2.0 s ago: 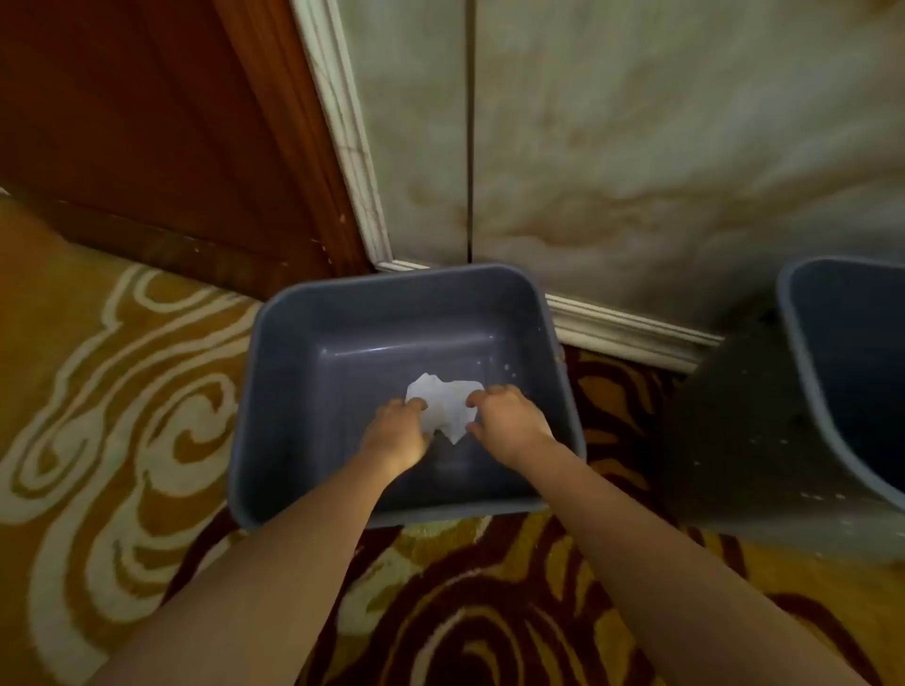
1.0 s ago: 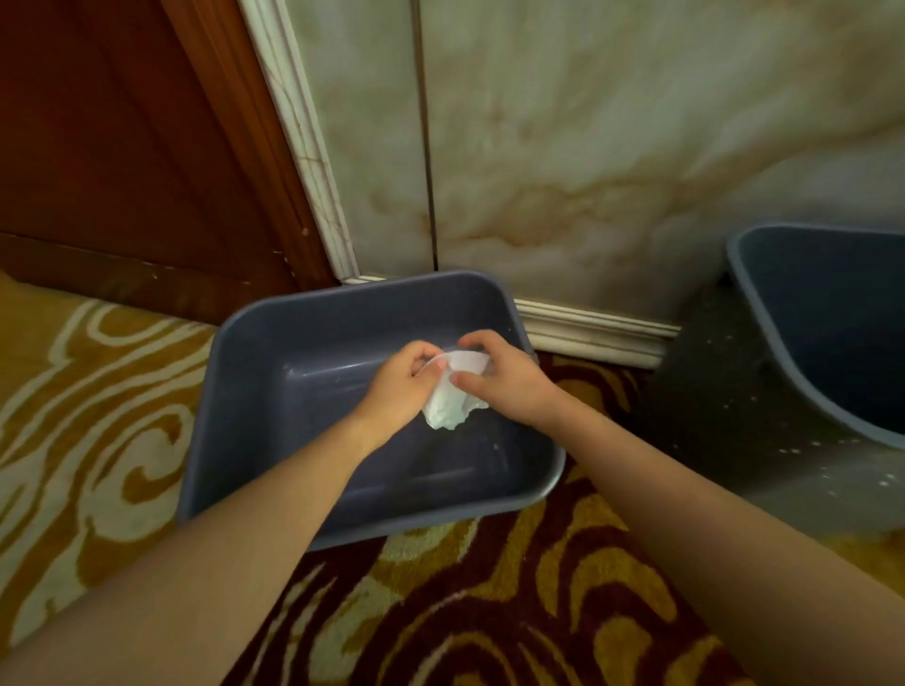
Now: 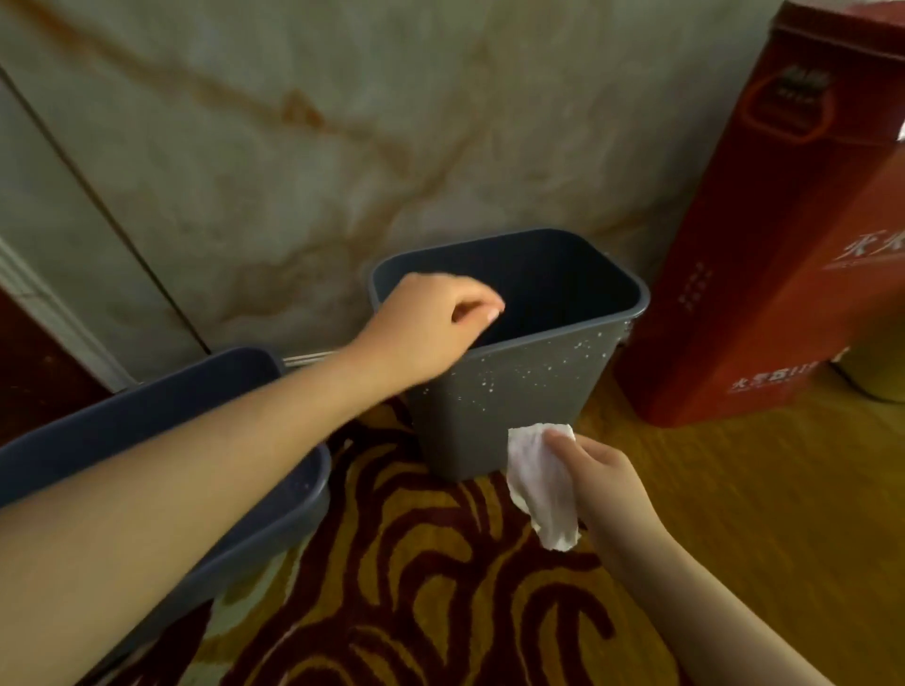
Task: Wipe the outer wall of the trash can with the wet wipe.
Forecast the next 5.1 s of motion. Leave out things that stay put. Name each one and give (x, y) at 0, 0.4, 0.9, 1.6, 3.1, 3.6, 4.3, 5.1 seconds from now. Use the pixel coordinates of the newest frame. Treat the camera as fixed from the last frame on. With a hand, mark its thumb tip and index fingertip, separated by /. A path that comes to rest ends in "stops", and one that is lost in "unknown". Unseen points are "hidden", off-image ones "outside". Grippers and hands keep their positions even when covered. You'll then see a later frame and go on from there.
white wet wipe: (543, 482) (591, 482) (669, 413) (541, 310) (505, 328) (455, 468) (496, 426) (671, 458)
gray plastic trash can: (505, 354) (492, 361) (521, 402) (530, 463) (536, 472) (555, 468) (545, 461) (523, 464)
left hand: (494, 303)/(507, 296) (555, 342)/(524, 362) (545, 272)/(551, 305) (479, 339)/(502, 356) (479, 334)/(498, 352) (473, 358)/(491, 374) (464, 369)/(489, 383) (454, 370)/(468, 388)
right hand: (549, 428)/(532, 450) (608, 440)/(584, 448) (715, 378)/(684, 368) (549, 318)/(546, 287) (508, 345)/(502, 315) (460, 530)/(439, 463) (477, 458)/(486, 403) (671, 480)/(678, 449)

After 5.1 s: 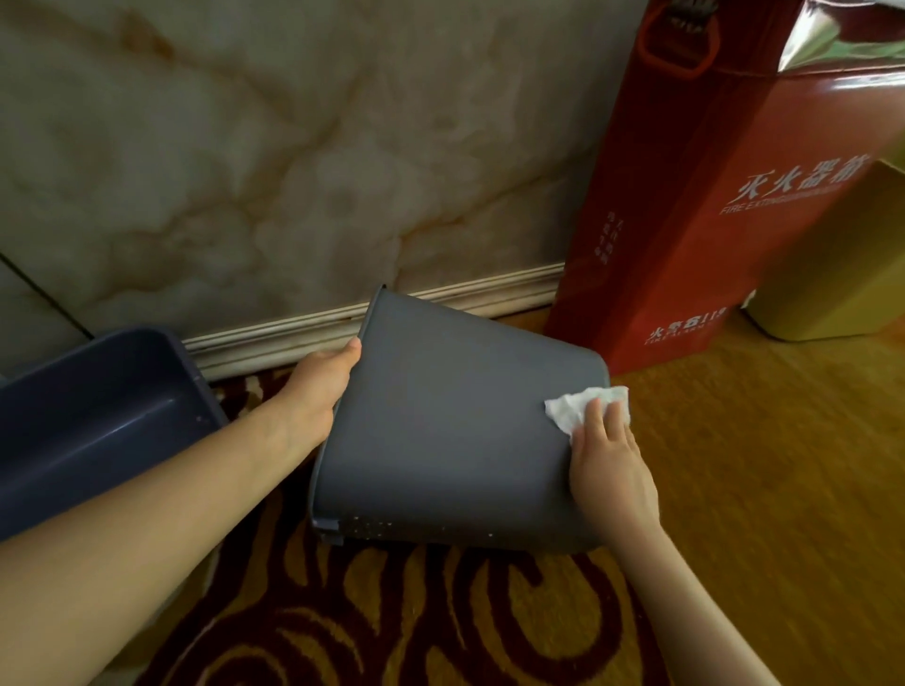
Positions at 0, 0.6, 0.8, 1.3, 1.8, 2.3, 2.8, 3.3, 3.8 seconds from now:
white wet wipe: (585, 409) (409, 369) (424, 286) (431, 241) (407, 232) (449, 343) (345, 285) (437, 337) (370, 301)
gray plastic trash can: (460, 429) (481, 422) (486, 439) (462, 404) (469, 387) (445, 411) (476, 375) (481, 382) (481, 387)
left hand: (364, 336)/(379, 354) (364, 325)/(399, 349) (371, 321)/(384, 357) (346, 297)/(356, 348) (351, 332)/(365, 372) (315, 260)/(350, 301) (318, 273)/(372, 300) (315, 290)/(376, 323) (329, 300)/(376, 311)
right hand: (585, 429)/(593, 399) (388, 404)/(396, 356) (413, 298)/(419, 286) (417, 224)/(429, 249) (406, 250)/(411, 219) (445, 376)/(456, 334) (340, 311)/(343, 286) (447, 379)/(439, 350) (371, 316)/(374, 271)

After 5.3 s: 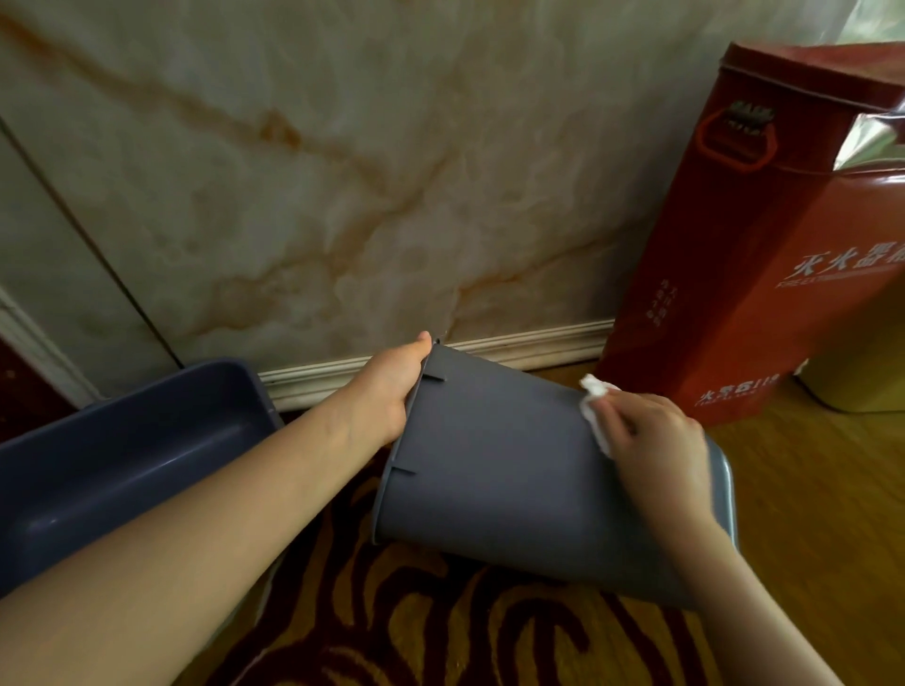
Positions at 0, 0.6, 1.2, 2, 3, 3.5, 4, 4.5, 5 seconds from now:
white wet wipe: (595, 409) (454, 395) (451, 357) (448, 369) (445, 424) (627, 404) (550, 397) (677, 433) (638, 498)
gray plastic trash can: (544, 474) (556, 480) (561, 484) (544, 449) (545, 442) (540, 460) (542, 466) (541, 472) (542, 474)
left hand: (437, 334)/(452, 362) (438, 341)/(463, 368) (452, 342)/(479, 353) (417, 328)/(447, 349) (426, 324)/(451, 350) (437, 313)/(450, 350) (435, 329)/(448, 366) (427, 356)/(430, 368) (425, 364)/(430, 375)
right hand: (598, 407)/(596, 418) (445, 434)/(450, 392) (456, 364)/(453, 349) (462, 376)/(438, 357) (467, 444)/(445, 410) (626, 422)/(631, 386) (564, 403)/(546, 375) (698, 435)/(696, 409) (639, 531)/(635, 489)

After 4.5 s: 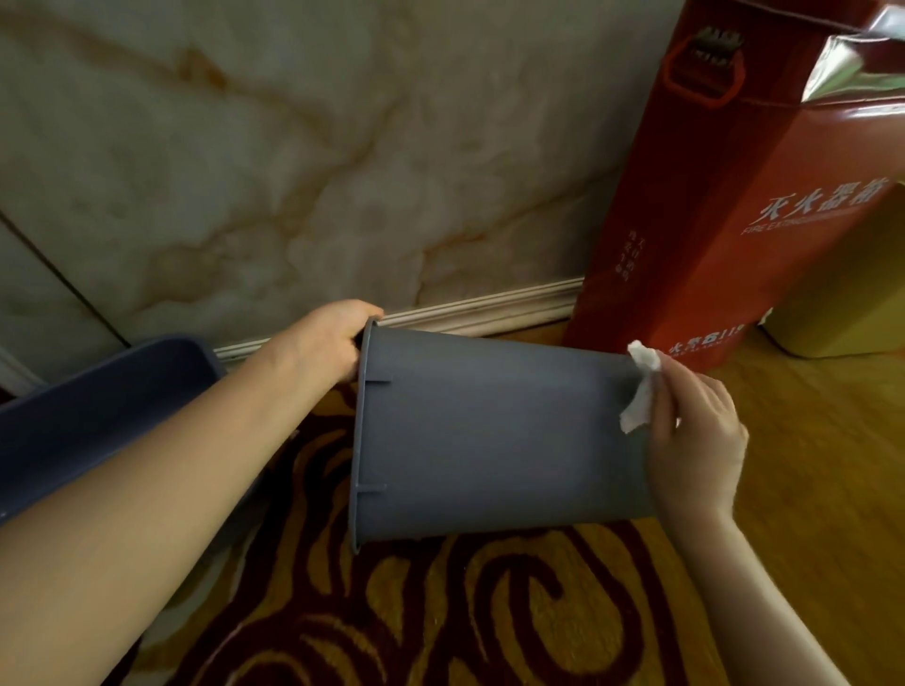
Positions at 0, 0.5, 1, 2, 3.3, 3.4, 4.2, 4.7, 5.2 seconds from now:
white wet wipe: (642, 385) (603, 451) (578, 374) (385, 448) (482, 390) (462, 396) (634, 431) (623, 438) (620, 405)
gray plastic trash can: (509, 431) (510, 434) (520, 383) (506, 429) (502, 433) (499, 434) (490, 438) (481, 436) (480, 433)
left hand: (387, 320)/(389, 332) (385, 328)/(391, 339) (395, 317)/(424, 327) (376, 413)/(420, 422) (374, 375)/(423, 395) (371, 378)/(421, 397) (375, 381)/(417, 399) (383, 356)/(409, 373) (388, 336)/(409, 350)
right hand: (662, 385)/(660, 359) (605, 483)/(600, 443) (593, 380)/(600, 339) (390, 491)/(373, 436) (464, 421)/(446, 380) (443, 432)/(429, 380) (640, 446)/(638, 422) (622, 472)/(618, 434) (621, 417)/(609, 390)

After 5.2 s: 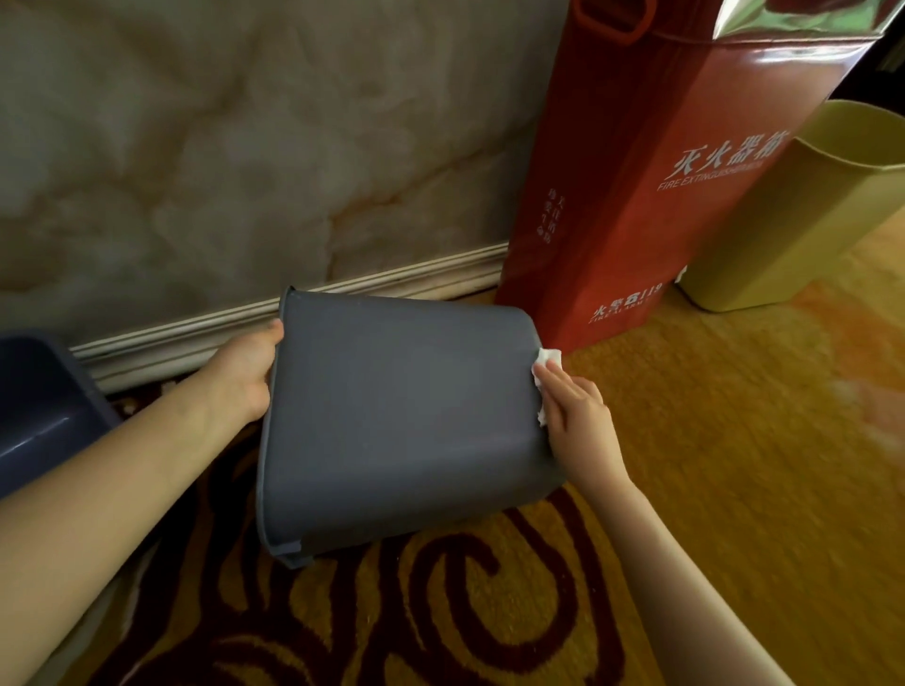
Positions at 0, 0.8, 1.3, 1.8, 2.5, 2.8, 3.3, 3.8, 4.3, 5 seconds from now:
white wet wipe: (546, 375) (523, 314) (326, 390) (402, 487) (489, 415) (412, 356) (222, 234) (241, 273) (186, 318) (211, 372)
gray plastic trash can: (403, 417) (383, 387) (385, 389) (381, 390) (385, 350) (380, 357) (373, 378) (368, 376) (365, 377) (362, 385)
left hand: (288, 318)/(314, 332) (231, 300)/(275, 306) (229, 295)/(266, 297) (223, 299)/(267, 301) (239, 249)/(263, 275) (244, 312)/(282, 301) (243, 335)/(263, 284) (229, 349)/(251, 299) (228, 408)/(226, 321) (193, 284)/(212, 298)
right hand: (546, 388)/(534, 361) (523, 331)/(518, 299) (353, 434)/(321, 393) (429, 515)/(402, 482) (496, 425)/(492, 400) (417, 360)/(412, 323) (256, 284)/(237, 230) (234, 304)/(225, 252) (193, 358)/(201, 297) (271, 375)/(227, 351)

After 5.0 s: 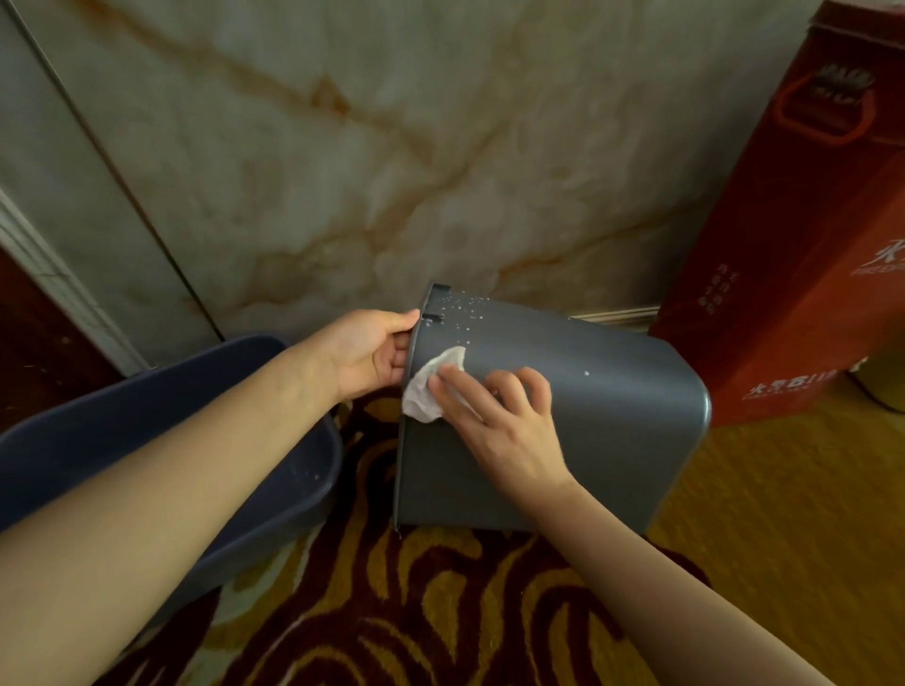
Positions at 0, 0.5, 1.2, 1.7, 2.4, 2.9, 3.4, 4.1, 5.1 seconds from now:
white wet wipe: (430, 385) (437, 340) (439, 345) (471, 359) (627, 368) (650, 411) (445, 341) (539, 362) (611, 362)
gray plastic trash can: (540, 417) (546, 422) (547, 422) (549, 425) (538, 420) (536, 431) (563, 439) (562, 441) (581, 422)
left hand: (423, 315)/(440, 328) (422, 327)/(443, 341) (424, 334)/(445, 346) (424, 328)/(446, 343) (427, 313)/(443, 328) (432, 294)/(460, 322) (437, 323)/(469, 340) (439, 328)/(468, 353) (450, 338)/(490, 358)
right hand: (470, 395)/(445, 370) (463, 347)/(460, 340) (464, 351)/(458, 355) (493, 377)/(492, 357) (644, 386)/(644, 367) (662, 427)/(666, 404) (469, 343)/(455, 341) (559, 384)/(555, 388) (621, 384)/(628, 366)

